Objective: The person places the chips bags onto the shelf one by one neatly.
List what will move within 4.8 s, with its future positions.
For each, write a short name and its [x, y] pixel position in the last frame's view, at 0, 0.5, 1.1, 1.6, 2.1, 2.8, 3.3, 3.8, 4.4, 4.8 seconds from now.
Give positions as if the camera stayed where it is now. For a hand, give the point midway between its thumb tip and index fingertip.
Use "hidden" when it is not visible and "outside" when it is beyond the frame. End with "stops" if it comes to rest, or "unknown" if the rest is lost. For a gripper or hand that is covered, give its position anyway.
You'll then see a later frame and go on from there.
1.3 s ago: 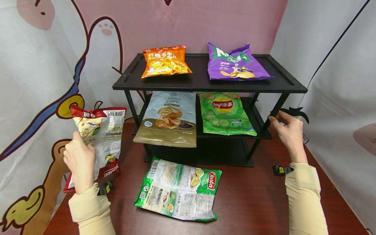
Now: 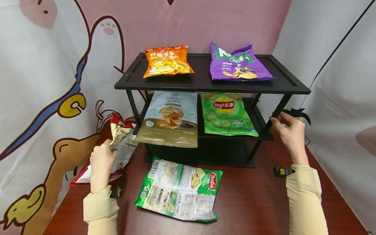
red and white Chuba chips bag: [114, 153] [107, 153] [106, 146] [117, 153] [122, 156] [120, 159] [108, 155] [105, 164] [109, 179] [110, 179]
left hand: [114, 149] [100, 152] [112, 149] [129, 156] [120, 160] [106, 170] [80, 160] [86, 147] [108, 148] [109, 160]

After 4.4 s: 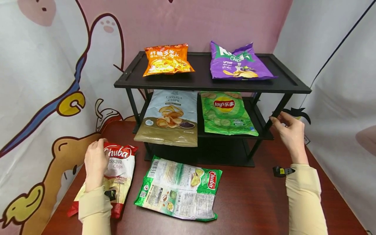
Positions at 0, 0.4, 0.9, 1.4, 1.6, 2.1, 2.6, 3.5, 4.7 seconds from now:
red and white Chuba chips bag: [109, 178] [109, 178] [112, 179] [109, 183] [109, 184] [126, 185] [148, 178] [165, 166] [166, 155]
left hand: [108, 147] [108, 159] [110, 163] [108, 161] [113, 163] [135, 161] [155, 146] [172, 158] [173, 169]

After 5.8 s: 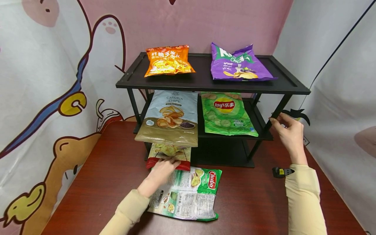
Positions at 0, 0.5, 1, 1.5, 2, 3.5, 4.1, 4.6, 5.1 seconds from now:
green and white Chuba chips bag: [181, 191] [181, 191] [180, 190] [178, 184] [176, 184] [179, 187] [179, 187] [182, 183] [191, 173]
left hand: [179, 166] [194, 198] [196, 207] [199, 196] [201, 184] [206, 190] [206, 199] [205, 194] [217, 179]

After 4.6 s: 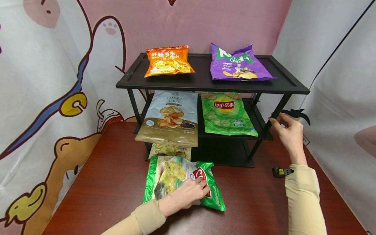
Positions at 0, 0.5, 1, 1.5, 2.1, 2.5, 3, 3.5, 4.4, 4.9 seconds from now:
green and white Chuba chips bag: [182, 182] [191, 173] [193, 168] [191, 172] [192, 175] [192, 175] [195, 179] [208, 175] [209, 179] [211, 175]
left hand: [205, 194] [217, 179] [220, 178] [205, 185] [204, 178] [210, 186] [209, 178] [223, 167] [199, 159] [202, 149]

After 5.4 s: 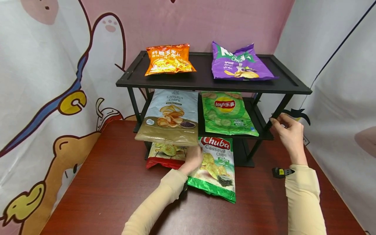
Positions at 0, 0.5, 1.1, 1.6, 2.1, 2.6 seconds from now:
green and white Chuba chips bag: [213, 166] [213, 166] [214, 158] [214, 155] [216, 154] [218, 154]
left hand: [205, 149] [222, 190] [224, 171] [224, 170] [223, 171] [227, 171]

